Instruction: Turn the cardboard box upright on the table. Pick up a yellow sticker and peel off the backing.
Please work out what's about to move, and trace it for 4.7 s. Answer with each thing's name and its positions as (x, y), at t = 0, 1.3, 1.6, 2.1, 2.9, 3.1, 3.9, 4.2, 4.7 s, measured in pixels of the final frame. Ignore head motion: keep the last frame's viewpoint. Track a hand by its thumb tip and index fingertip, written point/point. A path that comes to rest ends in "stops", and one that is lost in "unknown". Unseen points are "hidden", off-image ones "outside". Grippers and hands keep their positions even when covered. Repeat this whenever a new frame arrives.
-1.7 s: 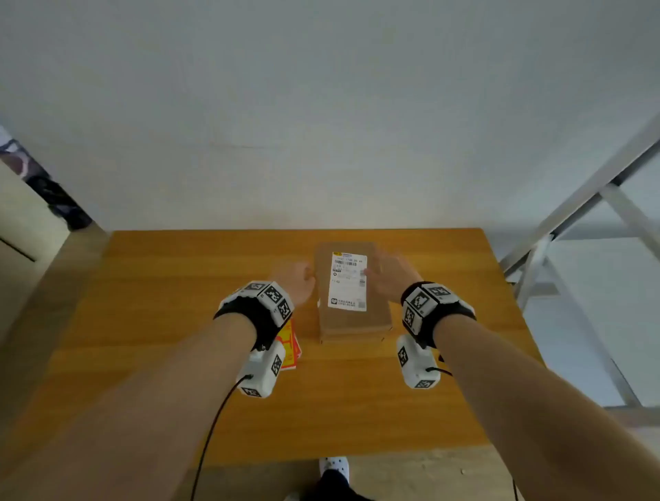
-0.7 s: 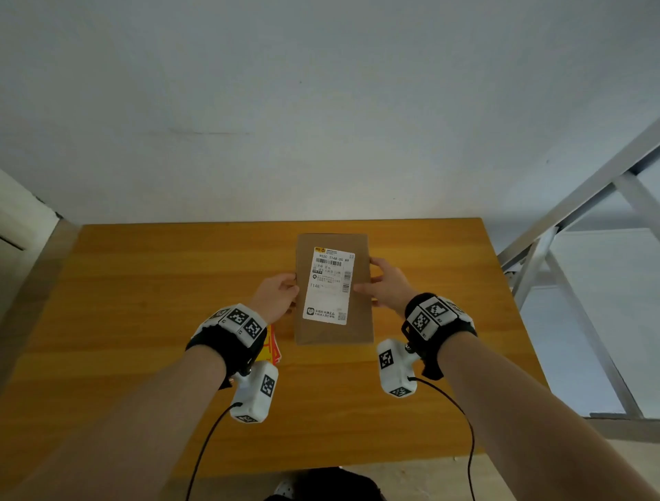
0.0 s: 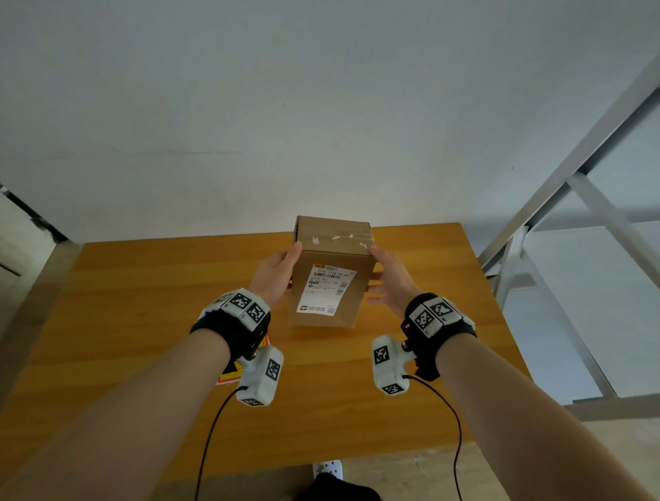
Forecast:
brown cardboard box: (330, 271) (340, 275) (346, 268) stops
yellow fragile sticker: (233, 373) (233, 373) (233, 373) (233, 373) (233, 373) (237, 351) (234, 346) (227, 323) (231, 337)
left hand: (300, 240)/(312, 259) (265, 272)/(268, 254) (219, 299)/(228, 283) (195, 356)/(207, 347) (214, 379)/(227, 353) (215, 381)/(228, 354) (205, 359)/(206, 340) (202, 341)/(204, 343) (205, 358)/(208, 352)
right hand: (369, 248)/(369, 257) (348, 261)/(356, 238) (287, 294)/(293, 267) (246, 353)/(250, 327) (242, 349)/(246, 322) (247, 353)/(246, 322) (250, 329)/(249, 322) (251, 308)/(254, 301) (256, 327)/(260, 324)

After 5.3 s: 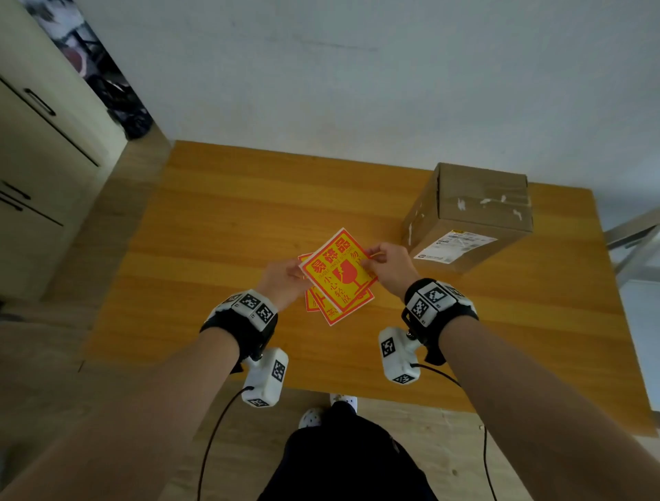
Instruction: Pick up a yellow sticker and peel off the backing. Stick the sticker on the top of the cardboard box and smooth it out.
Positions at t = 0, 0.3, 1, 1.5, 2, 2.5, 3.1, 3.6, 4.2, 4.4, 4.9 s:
yellow fragile sticker: (339, 270) (344, 269) (330, 278) (337, 262) (356, 260) (366, 252) (370, 241) (383, 239) (383, 227) (386, 213) (430, 193)
white sticker backing paper: hidden hidden (326, 285) (328, 264) (318, 273) (314, 284) (326, 278) (331, 280) (338, 292) stops
left hand: (316, 279)/(317, 270) (310, 260)/(315, 271) (324, 240)/(330, 253) (312, 258)/(316, 258) (290, 282)/(291, 281) (281, 289)/(282, 289) (318, 269)/(322, 255) (340, 297)/(343, 267) (385, 231)/(393, 223) (382, 220)/(391, 211) (434, 180)/(430, 175)
right hand: (363, 260)/(363, 257) (363, 258)/(364, 254) (323, 251)/(326, 251) (348, 251)/(344, 254) (380, 242)/(375, 245) (388, 241)/(382, 243) (395, 231)/(390, 232) (413, 229)/(406, 232) (397, 220)/(391, 226) (394, 209)/(385, 211) (452, 184)/(431, 163)

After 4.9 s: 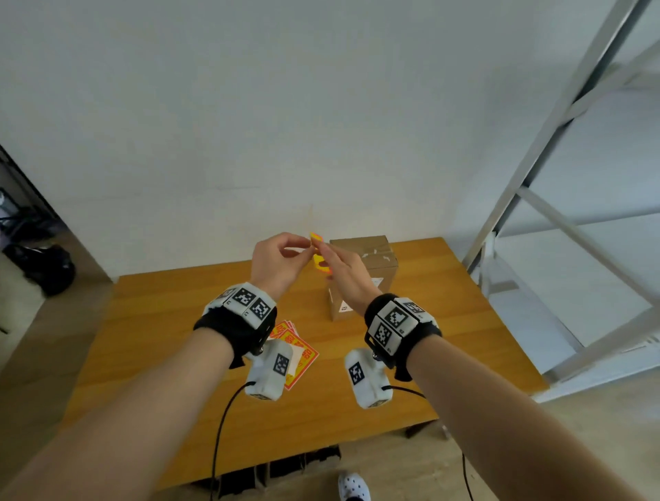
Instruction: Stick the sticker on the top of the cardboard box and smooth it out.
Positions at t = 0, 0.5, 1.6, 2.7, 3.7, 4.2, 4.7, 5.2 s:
yellow fragile sticker: (319, 254) (367, 227) (362, 252) (363, 254) (362, 250) (363, 252) (362, 251) (360, 257)
left hand: (314, 244)/(312, 243) (339, 214)/(340, 213) (345, 247)/(324, 232) (341, 244)/(332, 238) (338, 240)/(331, 236) (341, 242)/(332, 235) (350, 241)/(343, 235) (362, 257)/(351, 239)
right hand: (322, 243)/(312, 237) (385, 217)/(387, 216) (378, 245)/(384, 238) (380, 245)/(384, 240) (380, 241)/(384, 233) (380, 245)/(383, 239) (376, 239)/(374, 233) (365, 254)/(363, 236)

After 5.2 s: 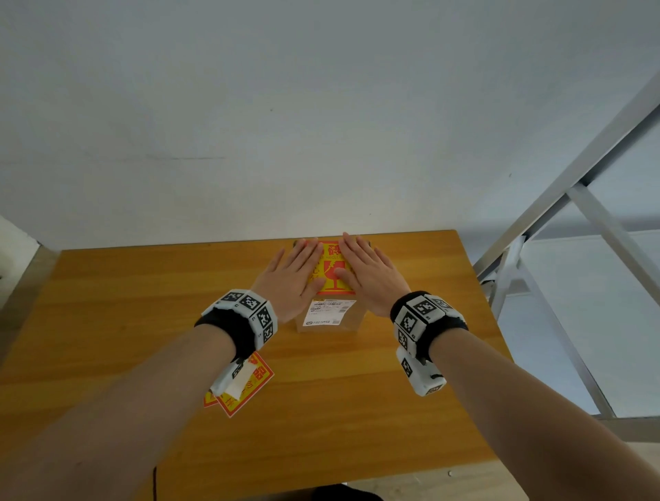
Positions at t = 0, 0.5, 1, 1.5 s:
left hand: (326, 278)/(322, 243) (324, 289)/(320, 248) stops
right hand: (335, 270)/(340, 239) (334, 291)/(333, 248) (348, 295)/(342, 252) (348, 286)/(348, 249)

